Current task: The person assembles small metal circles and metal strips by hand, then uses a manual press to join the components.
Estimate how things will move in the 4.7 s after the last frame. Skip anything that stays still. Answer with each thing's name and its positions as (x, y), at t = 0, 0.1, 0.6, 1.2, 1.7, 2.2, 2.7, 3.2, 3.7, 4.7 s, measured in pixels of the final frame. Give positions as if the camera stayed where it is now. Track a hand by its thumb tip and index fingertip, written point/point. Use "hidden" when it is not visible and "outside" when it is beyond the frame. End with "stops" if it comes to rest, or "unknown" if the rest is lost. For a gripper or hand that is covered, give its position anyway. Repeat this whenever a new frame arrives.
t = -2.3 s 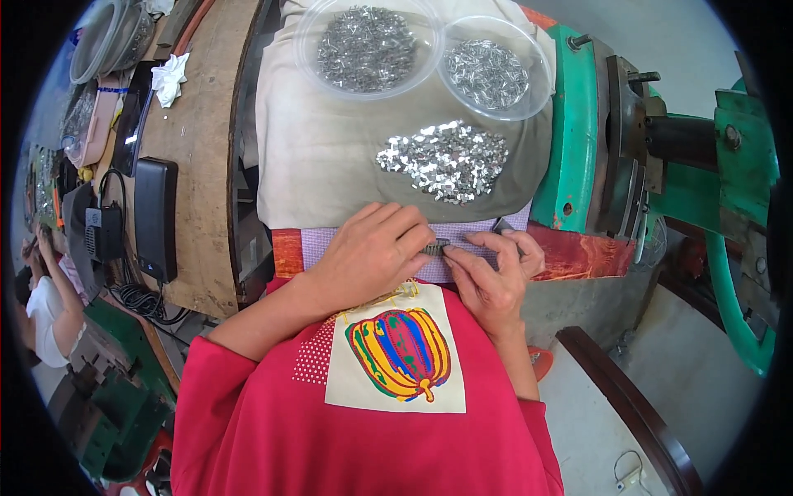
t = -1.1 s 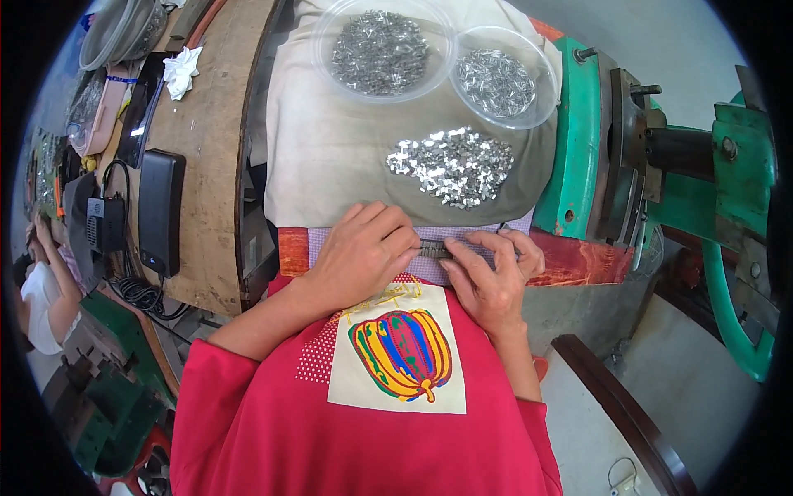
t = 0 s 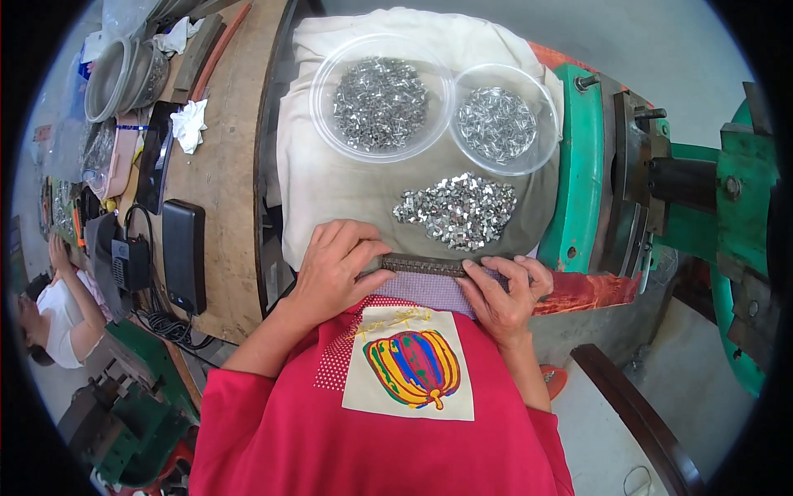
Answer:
right hand: (463, 281)/(470, 268) (463, 281)/(469, 269) (462, 281)/(466, 270) (461, 275)/(468, 260) (461, 269)/(469, 249) (473, 245)/(485, 232) (488, 229)/(492, 216) (503, 214)/(500, 211) (509, 206)/(511, 204) (475, 262)/(482, 250)

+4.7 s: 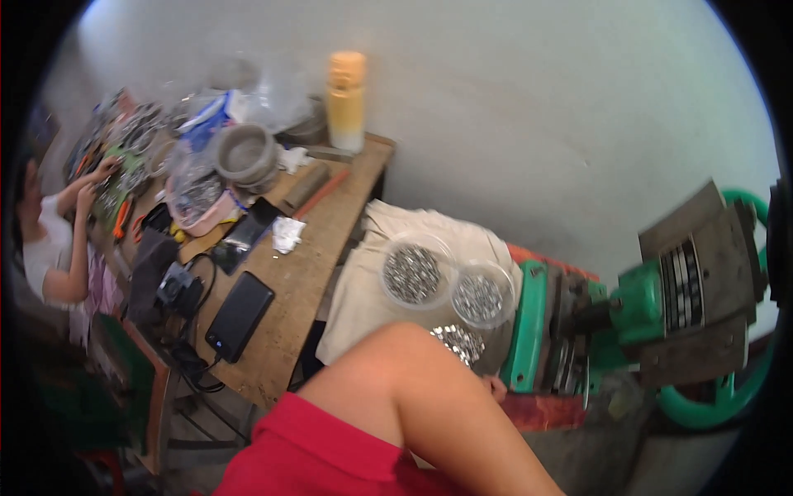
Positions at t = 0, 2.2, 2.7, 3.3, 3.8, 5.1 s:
left hand: outside outside outside (409, 435)/(427, 436) (402, 421)/(415, 422) (478, 296)/(478, 292)
right hand: (446, 390)/(452, 380) (490, 300)/(491, 297) (483, 301)/(482, 297) (481, 300)/(480, 298) (479, 298)/(483, 296) (489, 293)/(480, 290)

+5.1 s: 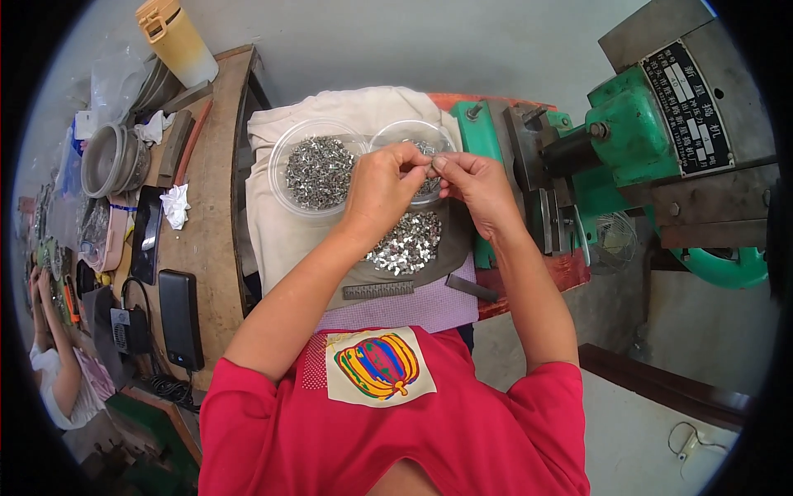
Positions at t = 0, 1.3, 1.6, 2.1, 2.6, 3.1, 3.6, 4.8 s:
slotted dark metal jig bar: (378, 289) (378, 289) (378, 289) (378, 289) (379, 293) (366, 305) stops
pinch of small silver metal pieces: (431, 162) (430, 141) (428, 149) (441, 177) (383, 265) (365, 280) (357, 289) (347, 300)
left hand: (423, 168)/(422, 163) (425, 147)/(422, 145) (423, 157)/(424, 151) (353, 283)/(354, 266) (357, 312)/(353, 290) (345, 324)/(340, 305) stops
right hand: (435, 160)/(425, 160) (436, 140)/(430, 138) (428, 144)/(428, 146) (438, 181)/(442, 177) (389, 267)/(390, 260) (374, 283)/(373, 276) (362, 293)/(364, 287) (355, 305)/(355, 295)

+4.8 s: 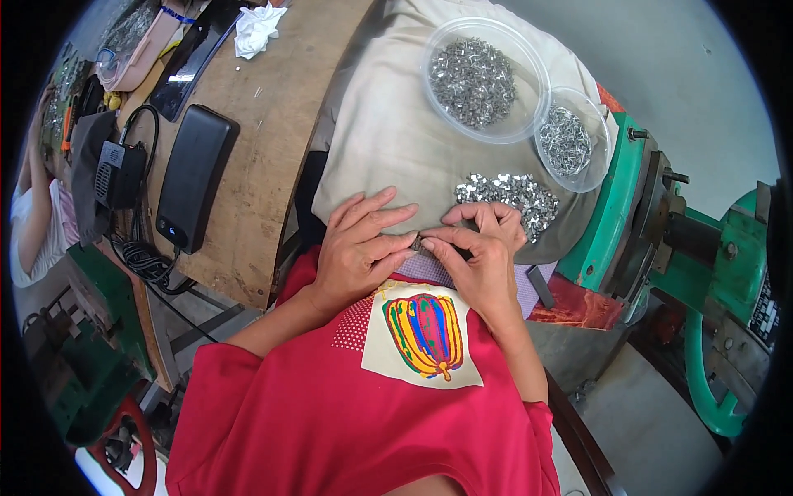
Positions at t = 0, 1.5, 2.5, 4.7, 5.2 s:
pinch of small silver metal pieces: (420, 237) (436, 239) (440, 244) (462, 249) (442, 240)
right hand: (427, 247)/(431, 236) (442, 248)/(445, 239) (447, 253)/(452, 242) (471, 257)/(471, 249) (448, 253)/(453, 240)

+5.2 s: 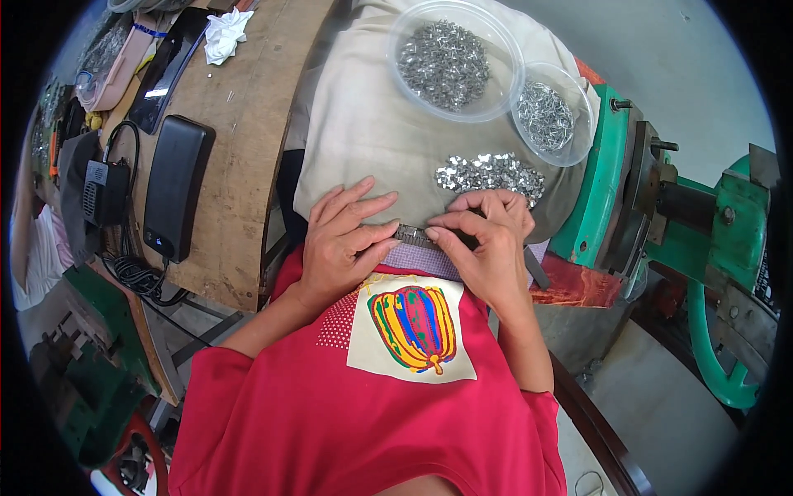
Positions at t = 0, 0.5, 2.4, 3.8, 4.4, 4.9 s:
pinch of small silver metal pieces: (426, 227) (404, 227) (456, 239) (467, 241) (503, 230) hidden
right hand: (434, 240)/(438, 226) (411, 235)/(420, 221) (460, 245)/(469, 238) (471, 249)/(477, 239) (503, 234)/(510, 232) (539, 169)/(543, 162)

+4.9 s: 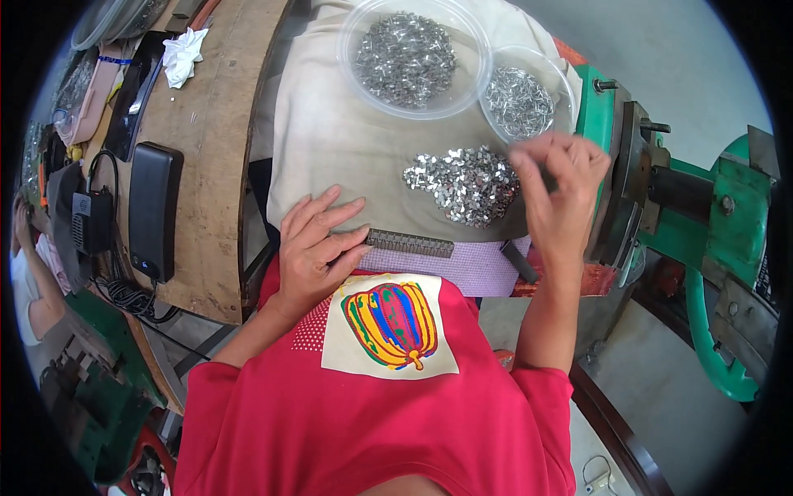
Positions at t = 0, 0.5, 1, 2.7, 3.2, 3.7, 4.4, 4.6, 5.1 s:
left hand: (362, 250)/(361, 236) (361, 250)/(359, 236) (363, 236)/(347, 229) (516, 107)/(520, 96) (351, 224)/(356, 210) (357, 252)/(355, 228) (359, 252)/(357, 236) (360, 252)/(360, 237) (366, 254)/(367, 238)
right hand: (516, 159)/(520, 152) (445, 250)/(450, 236) (453, 238)/(458, 229) (518, 272)/(524, 267) (514, 271)/(525, 262) (508, 272)/(527, 258) (506, 274)/(527, 257) (504, 275)/(525, 256) (510, 276)/(526, 260)

